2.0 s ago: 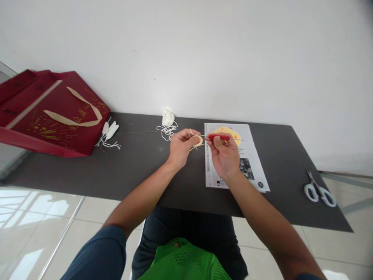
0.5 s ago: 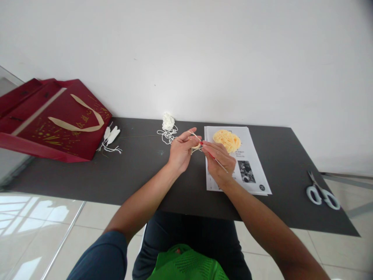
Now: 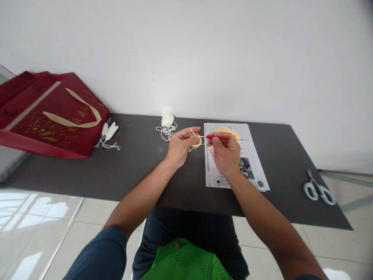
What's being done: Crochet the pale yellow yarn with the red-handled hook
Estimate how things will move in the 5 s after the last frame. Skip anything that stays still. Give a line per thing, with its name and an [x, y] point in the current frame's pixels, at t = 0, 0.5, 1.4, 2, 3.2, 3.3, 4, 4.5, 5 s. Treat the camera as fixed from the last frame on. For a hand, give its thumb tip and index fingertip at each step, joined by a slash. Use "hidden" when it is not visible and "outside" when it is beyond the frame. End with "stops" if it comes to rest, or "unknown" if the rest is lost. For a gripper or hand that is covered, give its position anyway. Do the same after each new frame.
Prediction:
red-handled crochet hook: [219, 138] [220, 137] [224, 137] [223, 138] [216, 139] [219, 139] [224, 142] [215, 153] [214, 148]
small pale yellow crochet piece: [198, 142] [197, 142] [193, 144] [190, 144] [198, 143] [198, 143] [197, 142] [195, 138] [198, 138]
left hand: [201, 139]/[199, 128] [200, 138]/[198, 126] [197, 141]/[200, 133] [195, 142]/[199, 136] [201, 142]/[199, 124] [201, 141]/[199, 124] [197, 138]/[195, 125] [195, 134]/[190, 124] [198, 135]/[194, 123]
right hand: [212, 137]/[215, 135] [216, 136]/[218, 135] [219, 135]/[222, 136] [218, 136]/[222, 136] [213, 137]/[216, 138] [215, 137]/[219, 138] [216, 140]/[222, 140] [205, 150]/[207, 148] [205, 146]/[206, 144]

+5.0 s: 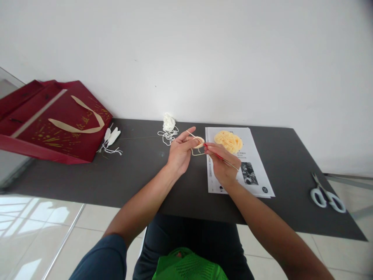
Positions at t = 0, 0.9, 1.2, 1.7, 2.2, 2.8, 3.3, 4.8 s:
red-handled crochet hook: [216, 153] [226, 144] [227, 143] [220, 142] [218, 143] [212, 156] [216, 145] [226, 142]
left hand: [200, 140]/[195, 128] [198, 146]/[199, 132] [199, 146]/[199, 132] [202, 143]/[201, 139] [203, 144]/[199, 128] [199, 138]/[195, 128] [199, 139]/[197, 129] [198, 147]/[201, 135]
right hand: [207, 152]/[208, 150] [218, 143]/[221, 144] [220, 141]/[225, 142] [216, 141]/[218, 141] [214, 142]/[216, 141] [204, 156]/[203, 150] [210, 146]/[210, 142] [219, 141]/[223, 141]

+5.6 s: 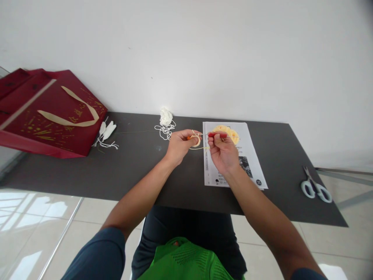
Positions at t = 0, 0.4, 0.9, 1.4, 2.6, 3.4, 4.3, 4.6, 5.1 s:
red-handled crochet hook: [217, 135] [213, 137] [220, 136] [223, 138] [210, 149] [220, 137] [224, 136] [225, 136] [217, 135]
left hand: [201, 139]/[201, 134] [201, 139]/[198, 126] [198, 138]/[196, 124] [198, 138]/[195, 124] [196, 134]/[191, 124] [201, 139]/[197, 125] [197, 141]/[197, 128] [198, 141]/[198, 130] [200, 138]/[199, 134]
right hand: [215, 133]/[217, 135] [211, 134]/[211, 135] [216, 135]/[219, 136] [218, 135]/[222, 136] [201, 148]/[201, 144] [217, 136]/[217, 136] [220, 134]/[221, 136] [221, 134]/[223, 136] [215, 133]/[214, 135]

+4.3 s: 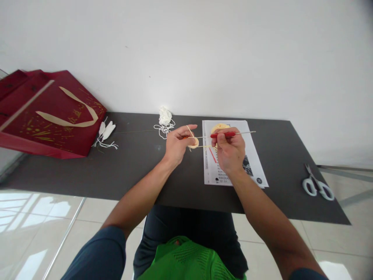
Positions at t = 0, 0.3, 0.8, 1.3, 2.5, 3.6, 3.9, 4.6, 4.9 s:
red-handled crochet hook: [223, 135] [224, 135] [216, 134] [213, 136] [218, 134] [222, 136] [223, 134] [215, 135] [209, 137]
left hand: [196, 140]/[196, 127] [197, 140]/[197, 129] [199, 137]/[198, 132] [199, 138]/[197, 127] [199, 138]/[198, 126] [193, 141]/[198, 134] [193, 141]/[198, 135] [200, 139]/[202, 133] [198, 140]/[199, 125]
right hand: [219, 133]/[221, 134] [221, 133]/[222, 135] [214, 131]/[214, 133] [211, 133]/[211, 134] [213, 133]/[215, 133] [214, 136]/[218, 136] [216, 135]/[219, 135] [214, 132]/[214, 134] [207, 134]/[207, 135]

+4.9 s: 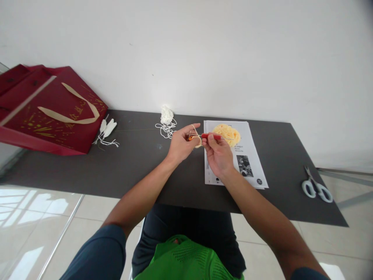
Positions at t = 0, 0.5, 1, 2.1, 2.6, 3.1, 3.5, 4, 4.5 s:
red-handled crochet hook: [211, 137] [215, 136] [224, 137] [212, 151] [214, 142] [221, 139] [224, 137] [226, 134] [218, 134]
left hand: [199, 139]/[201, 125] [199, 139]/[200, 125] [197, 137]/[198, 124] [198, 133]/[193, 123] [196, 132]/[194, 120] [198, 135]/[195, 122] [194, 139]/[198, 138] [199, 139]/[199, 129] [199, 135]/[200, 131]
right hand: [209, 134]/[209, 135] [212, 134]/[213, 135] [219, 135]/[222, 136] [205, 150]/[203, 145] [208, 142]/[208, 139] [215, 138]/[216, 137] [216, 136]/[220, 135] [220, 132]/[225, 133] [215, 132]/[217, 134]

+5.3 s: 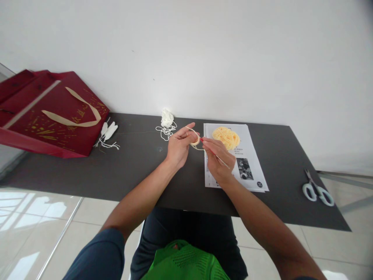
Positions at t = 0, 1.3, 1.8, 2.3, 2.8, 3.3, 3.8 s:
red-handled crochet hook: [210, 149] [224, 138] [224, 137] [219, 137] [216, 137] [212, 138] [221, 139]
left hand: [199, 134]/[195, 125] [197, 141]/[199, 130] [196, 144]/[200, 137] [202, 142]/[202, 137] [201, 143]/[203, 138] [200, 142]/[197, 123] [197, 141]/[197, 125]
right hand: [204, 149]/[204, 144] [218, 137]/[222, 137] [219, 137]/[223, 137] [218, 134]/[221, 136] [215, 135]/[216, 136] [211, 136]/[211, 138] [217, 137]/[220, 137]

